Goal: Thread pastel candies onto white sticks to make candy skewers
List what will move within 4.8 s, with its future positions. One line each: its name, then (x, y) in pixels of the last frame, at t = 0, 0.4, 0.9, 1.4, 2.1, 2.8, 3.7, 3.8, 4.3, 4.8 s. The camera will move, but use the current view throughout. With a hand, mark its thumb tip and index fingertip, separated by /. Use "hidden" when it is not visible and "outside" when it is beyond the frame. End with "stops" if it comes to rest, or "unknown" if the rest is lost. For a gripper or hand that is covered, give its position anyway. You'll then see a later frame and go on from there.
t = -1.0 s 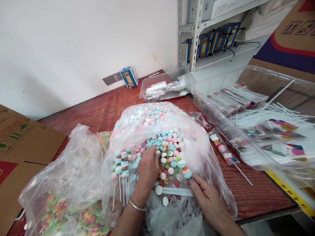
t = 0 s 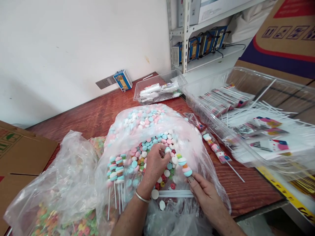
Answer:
white stick with blue candies and gummy rings: (186, 168) (184, 158) (175, 180) (175, 181) (174, 177) (163, 186) (124, 176) (120, 175) stops
white and blue round candy: (168, 151) (174, 167) (155, 158) (159, 161) (163, 159) hidden hidden (118, 160) stops
white skewer stick: hidden hidden hidden hidden hidden hidden hidden hidden (173, 195) (180, 180)
left hand: (168, 152)/(167, 150) (176, 170)/(174, 162) (159, 160)/(155, 156) (162, 163)/(160, 159) (162, 166)/(161, 157) (145, 162)/(154, 164) (127, 175)/(127, 166) (144, 183)/(148, 179) (153, 187)/(157, 187) (148, 159)/(147, 156)
right hand: (187, 177)/(181, 172) (178, 169)/(175, 164) (180, 192)/(178, 200) (180, 191)/(175, 200) (177, 185)/(173, 193) (174, 200)/(167, 195) (179, 193)/(180, 197) (179, 193)/(181, 198) (188, 194)/(186, 200) (182, 188)/(178, 191)

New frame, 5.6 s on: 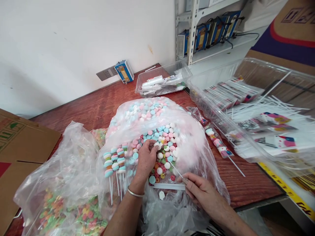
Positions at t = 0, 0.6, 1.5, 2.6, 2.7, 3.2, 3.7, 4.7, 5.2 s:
white round candy: (157, 145) (158, 135) hidden hidden hidden hidden hidden hidden hidden
white skewer stick: (177, 171) (179, 173) (189, 164) (209, 132) (210, 129) (207, 134) (209, 134) (216, 137) (217, 142)
left hand: (158, 145)/(157, 143) (159, 133)/(158, 132) (158, 131)/(157, 131) (191, 158)/(195, 162) (175, 135)/(180, 134) (160, 129)/(165, 128) (187, 156)/(192, 150) (172, 139)/(179, 138) (158, 129)/(158, 128)
right hand: (182, 178)/(180, 187) (180, 177)/(181, 188) (185, 164)/(181, 155) (207, 143)/(204, 143) (205, 142)/(203, 141) (204, 142)/(200, 143) (206, 143)/(201, 142) (210, 144)/(207, 145) (210, 147)/(206, 147)

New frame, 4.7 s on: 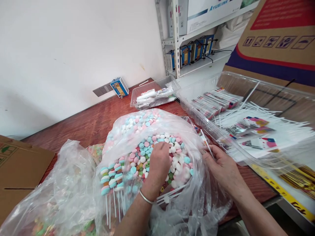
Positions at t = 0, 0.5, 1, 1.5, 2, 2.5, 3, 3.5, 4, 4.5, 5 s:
white skewer stick: (207, 144) (208, 149) (205, 148) (193, 162) (179, 166) (166, 176) (168, 178) (172, 180) (172, 179) (168, 185) (169, 186)
pink and blue round candy: hidden hidden (158, 149) (165, 155) (160, 162) (154, 161) (159, 164) (168, 173) (168, 172) (163, 180) (165, 181)
left hand: (168, 149)/(174, 148) (154, 140)/(154, 139) (160, 149)/(158, 148) (168, 157)/(163, 154) (164, 165)/(160, 159) (156, 165)/(152, 159) (162, 167)/(159, 163) (161, 185)/(157, 167) (146, 167)/(148, 166) (153, 172)/(152, 172) (158, 182)/(160, 180)
right hand: (203, 151)/(200, 152) (203, 154)/(200, 155) (201, 156)/(199, 158) (186, 163)/(183, 161) (179, 171)/(172, 173) (171, 186)/(162, 189) (172, 185)/(166, 192) (174, 183)/(175, 193) (174, 185)/(176, 195) (171, 190)/(174, 201) (170, 188)/(167, 194)

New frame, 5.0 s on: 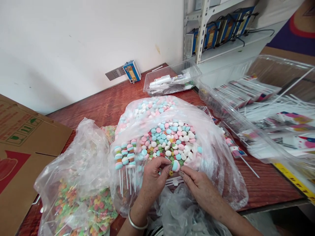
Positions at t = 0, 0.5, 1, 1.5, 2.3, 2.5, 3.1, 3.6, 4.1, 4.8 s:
white skewer stick: (180, 170) (183, 168) (180, 170) (179, 171) (177, 174) (177, 175) (180, 171) (185, 170) (190, 167) (190, 167)
pink and blue round candy: (176, 166) (177, 162) (174, 164) (175, 165) (173, 169) (173, 170) (176, 166) (182, 167) (186, 163) (186, 162)
green gummy ring: hidden hidden hidden hidden (163, 159) (164, 159) (172, 162) (179, 164) (183, 158) (183, 158)
left hand: (170, 165)/(171, 164) (156, 167)/(159, 165) (160, 162)/(161, 164) (158, 163)/(161, 162) (163, 161)/(162, 160) (164, 161)/(163, 160) (170, 165)/(171, 162) (174, 167)/(175, 160) (167, 148)/(170, 149) (162, 138)/(162, 136)
right hand: (181, 172)/(177, 178) (184, 172)/(184, 180) (183, 176)/(180, 182) (183, 177)/(181, 185) (182, 180)/(181, 189) (182, 181)/(180, 187) (182, 176)/(179, 183) (182, 169)/(175, 172) (187, 168)/(184, 174) (188, 168)/(183, 172)

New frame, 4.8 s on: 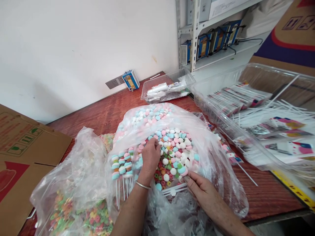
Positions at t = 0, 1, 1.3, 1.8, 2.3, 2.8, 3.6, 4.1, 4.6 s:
white skewer stick: (187, 176) (192, 166) (185, 179) (181, 184) (181, 184) (180, 181) (181, 176) (185, 184) (186, 182)
pink and blue round candy: (183, 171) (189, 159) (181, 174) (177, 178) (177, 179) (176, 177) (177, 172) (181, 180) (182, 179)
green gummy ring: (180, 167) (187, 153) (178, 168) (173, 172) (173, 173) (173, 172) (174, 168) (178, 175) (179, 175)
white and blue round candy: hidden (179, 169) (165, 159) (162, 159) (164, 159) (168, 161) (171, 163) (174, 170) (174, 169)
left hand: (159, 145)/(160, 144) (184, 176)/(179, 166) (166, 161)/(164, 156) (163, 161)/(161, 156) (164, 161)/(162, 156) (169, 163)/(168, 159) (169, 199)/(174, 194) (161, 193)/(162, 195) (146, 186)/(146, 189)
right hand: (185, 178)/(180, 182) (183, 167)/(180, 165) (181, 182)/(183, 192) (179, 184)/(181, 198) (179, 184)/(175, 195) (176, 181)/(174, 191) (181, 180)/(184, 192) (186, 187)/(188, 198) (187, 187)/(188, 195)

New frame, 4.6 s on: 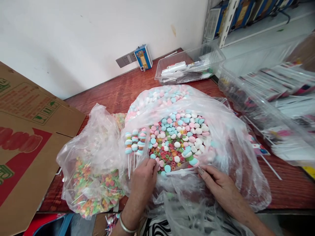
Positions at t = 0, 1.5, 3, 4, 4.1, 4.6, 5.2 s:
white skewer stick: (198, 166) (191, 174) (191, 171) stops
pink and blue round candy: (194, 162) (186, 171) (186, 166) (188, 167) stops
green gummy ring: (191, 158) (182, 166) (183, 162) (185, 162) stops
white and blue round candy: (187, 153) (178, 162) (180, 158) (183, 157) stops
orange gummy ring: hidden (174, 154) (171, 147) hidden hidden hidden hidden
left hand: (156, 164)/(156, 166) (172, 159)/(175, 156) (169, 149)/(170, 147) (161, 154)/(170, 152) (162, 147)/(168, 144) (170, 139)/(171, 138) (176, 153)/(179, 151)
right hand: (200, 170)/(199, 177) (194, 178)/(191, 185) (189, 171)/(183, 176) (192, 174)/(193, 184) stops

